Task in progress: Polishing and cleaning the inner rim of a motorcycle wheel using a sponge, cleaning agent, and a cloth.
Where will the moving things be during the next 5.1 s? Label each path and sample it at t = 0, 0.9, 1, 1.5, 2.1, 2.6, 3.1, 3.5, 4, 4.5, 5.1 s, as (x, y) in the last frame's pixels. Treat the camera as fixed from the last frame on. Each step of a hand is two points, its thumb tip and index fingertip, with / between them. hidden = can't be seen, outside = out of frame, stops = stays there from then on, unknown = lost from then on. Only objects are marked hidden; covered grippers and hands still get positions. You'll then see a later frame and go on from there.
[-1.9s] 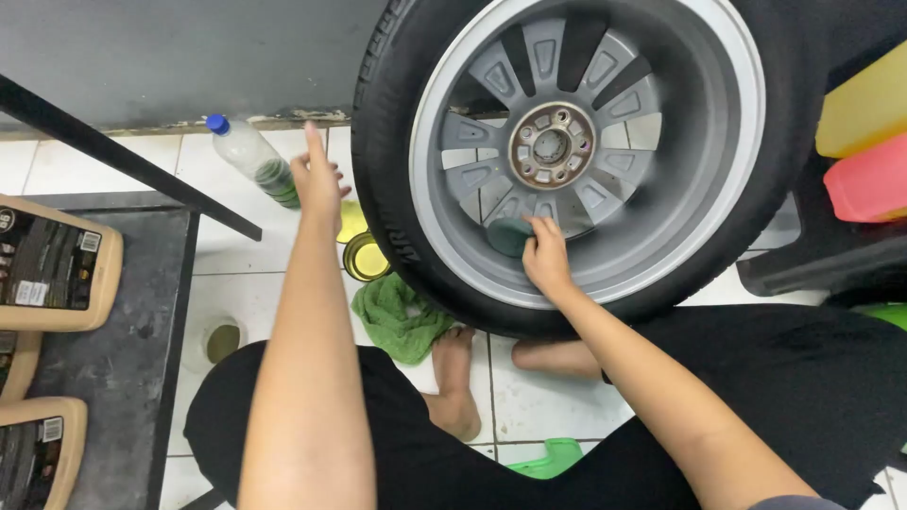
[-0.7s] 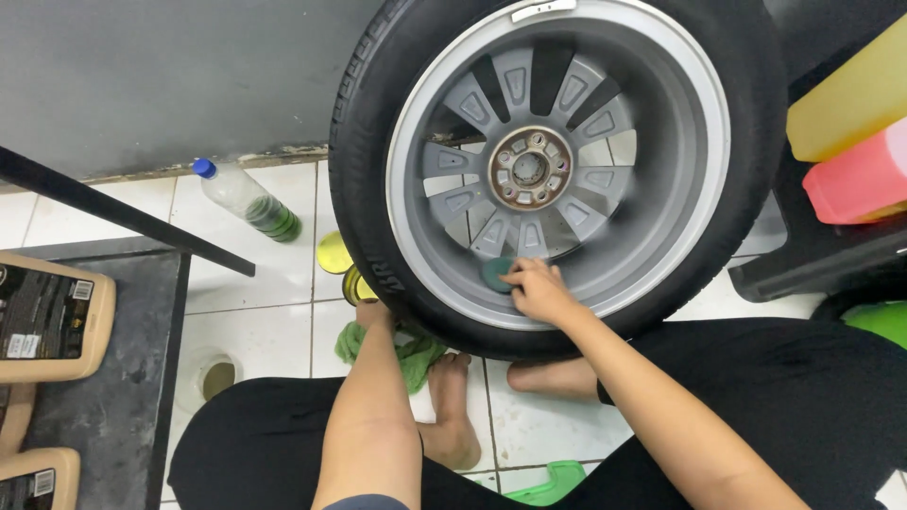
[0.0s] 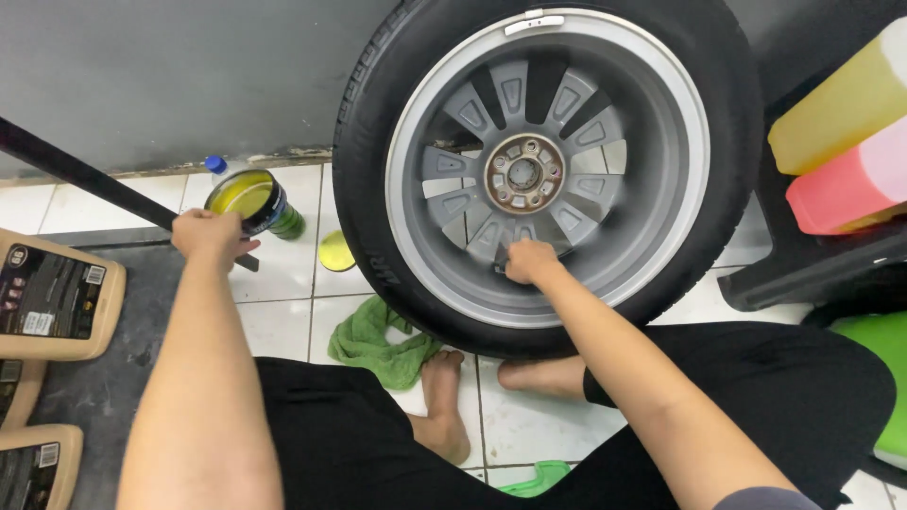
round teal sponge pad: (502, 259) (517, 244) (500, 252) (498, 288) (518, 255) (510, 253) (513, 247) (513, 261) (545, 226) (502, 272) (487, 294)
open round tin of yellow polish: (245, 201) (495, 290) (498, 294) (492, 272) (481, 267) (478, 261) (481, 273) (479, 274) (479, 267) (476, 270) (480, 257)
left hand: (230, 216)/(217, 220) (460, 257)/(473, 247) (466, 258)/(480, 248) (475, 239)/(483, 225) (464, 245)/(462, 221) (465, 246)/(476, 215) (467, 254)/(480, 229) (467, 254)/(481, 228) (454, 249)/(466, 221) (461, 246)/(474, 224) (451, 246)/(472, 221)
right hand: (514, 264)/(514, 264) (547, 257)/(515, 230) (535, 269)/(501, 241) (522, 291)/(500, 285) (532, 259)/(500, 261) (522, 275)/(495, 246) (529, 272)/(500, 244) (522, 283)/(498, 262) (558, 251)/(531, 217) (515, 302)/(489, 275) (505, 314)/(478, 299)

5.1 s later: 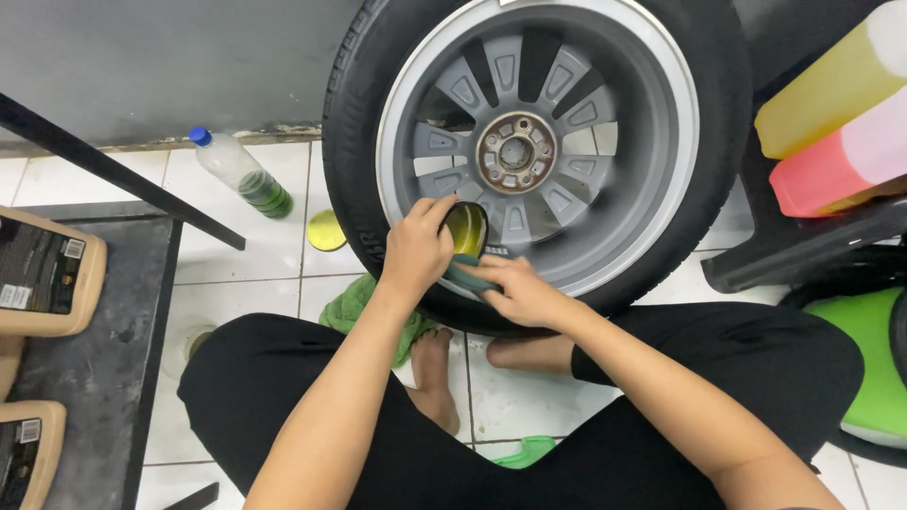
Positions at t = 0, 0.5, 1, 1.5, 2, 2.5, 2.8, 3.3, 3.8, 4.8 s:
round teal sponge pad: (471, 275) (468, 295) (491, 244) (497, 240) (472, 273) (537, 218) (490, 211) (367, 157) (383, 123) (449, 290)
open round tin of yellow polish: (463, 232) (454, 234) (462, 248) (469, 244) (473, 242) (356, 166) (231, 187) (290, 275) (292, 287) (314, 300)
left hand: (434, 225)/(455, 199) (434, 225)/(452, 197) (448, 233)/(464, 209) (445, 225)/(467, 202) (452, 236)/(474, 213) (311, 156)/(302, 129) (201, 206)/(185, 212) (294, 259)/(277, 301) (300, 264)/(290, 304) (251, 166)/(253, 170)
right hand: (488, 295)/(461, 279) (480, 296)/(477, 296) (500, 269)/(479, 247) (506, 244)/(492, 236) (479, 301)/(465, 284) (543, 210)/(539, 202) (485, 211)/(486, 196) (380, 184)/(351, 157) (395, 154)/(361, 126) (460, 313)/(447, 302)

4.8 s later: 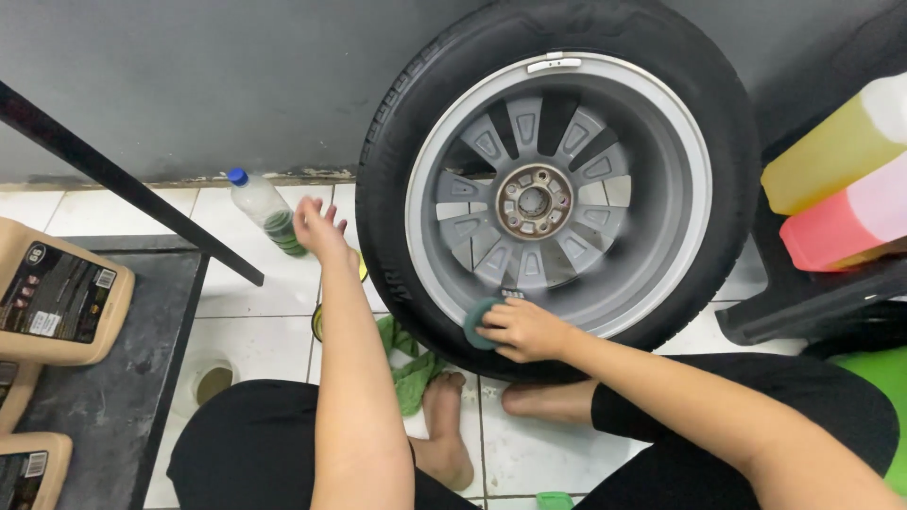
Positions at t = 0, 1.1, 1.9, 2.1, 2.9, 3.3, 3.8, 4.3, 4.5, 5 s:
round teal sponge pad: (485, 323) (550, 339) (658, 89) (705, 130) (567, 355) (489, 247) (546, 29) (431, 271) (504, 340) (498, 117)
left hand: (304, 195)/(304, 199) (390, 153)/(362, 171) (399, 168)/(364, 174) (395, 167)/(363, 174) (403, 163)/(363, 171) (399, 168)/(364, 180) (397, 171)/(359, 178) stops
right hand: (494, 346)/(483, 335) (560, 354)/(561, 351) (661, 120)/(637, 85) (701, 164)/(686, 124) (546, 355)/(558, 339) (504, 279)/(500, 237) (537, 72)/(557, 15) (448, 295)/(423, 274) (511, 331)/(509, 336) (494, 144)/(502, 114)

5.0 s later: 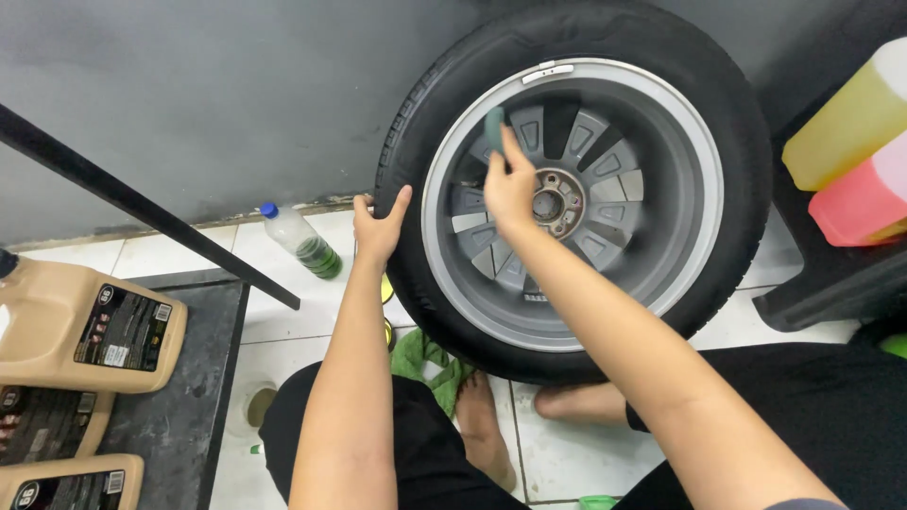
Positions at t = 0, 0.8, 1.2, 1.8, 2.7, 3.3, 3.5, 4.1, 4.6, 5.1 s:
round teal sponge pad: (495, 130) (513, 323) (526, 313) (507, 308) (486, 299) (486, 297) (482, 297) (480, 290) (476, 277) (453, 246)
right hand: (494, 156)/(499, 127) (531, 346)/(505, 323) (504, 337)/(515, 317) (507, 332)/(502, 306) (479, 323)/(480, 299) (474, 319)/(481, 290) (471, 321)/(476, 292) (472, 319)/(480, 287) (471, 274)/(477, 275) (453, 248)/(456, 241)

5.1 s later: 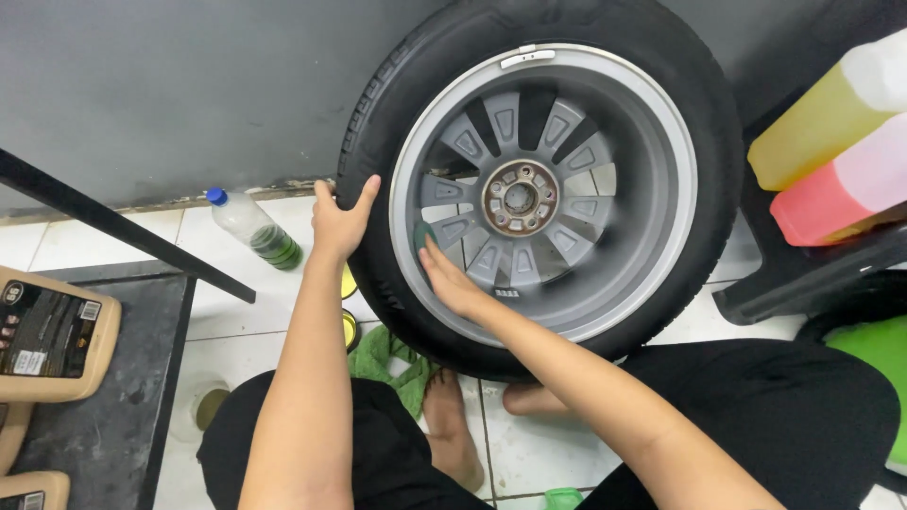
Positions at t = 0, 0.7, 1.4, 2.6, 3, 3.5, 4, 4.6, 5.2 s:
round teal sponge pad: (424, 239) (425, 223) (450, 124) (462, 271) (450, 258) (442, 266) (424, 248) (488, 303) (526, 296)
right hand: (424, 243)/(427, 234) (418, 217)/(427, 223) (519, 84)/(438, 93) (447, 263)/(453, 271) (441, 245)/(450, 257) (436, 270)/(436, 265) (412, 252)/(420, 252) (473, 303)/(489, 311) (523, 301)/(533, 303)

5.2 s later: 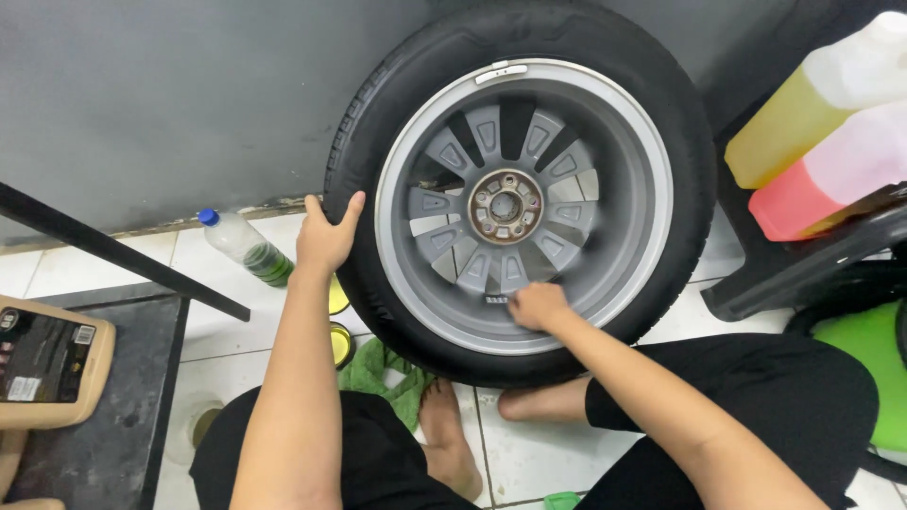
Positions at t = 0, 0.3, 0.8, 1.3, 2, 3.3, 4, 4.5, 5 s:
round teal sponge pad: (516, 300) (524, 295) (531, 294) (531, 295) (474, 306) (462, 307) (463, 302) (463, 300) (442, 287)
left hand: (361, 191)/(326, 205) (360, 191)/(326, 206) (358, 191)/(326, 205) (358, 192)/(326, 207) (354, 194)/(323, 210) (357, 193)/(322, 207) (357, 193)/(321, 206) (360, 195)/(325, 209) (341, 194)/(332, 211)
right hand: (512, 305)/(523, 307) (522, 304)/(521, 287) (530, 299)/(527, 291) (533, 302)/(532, 290) (474, 315)/(462, 297) (471, 319)/(461, 303) (451, 308)/(463, 297) (444, 304)/(461, 294) (430, 299)/(441, 282)

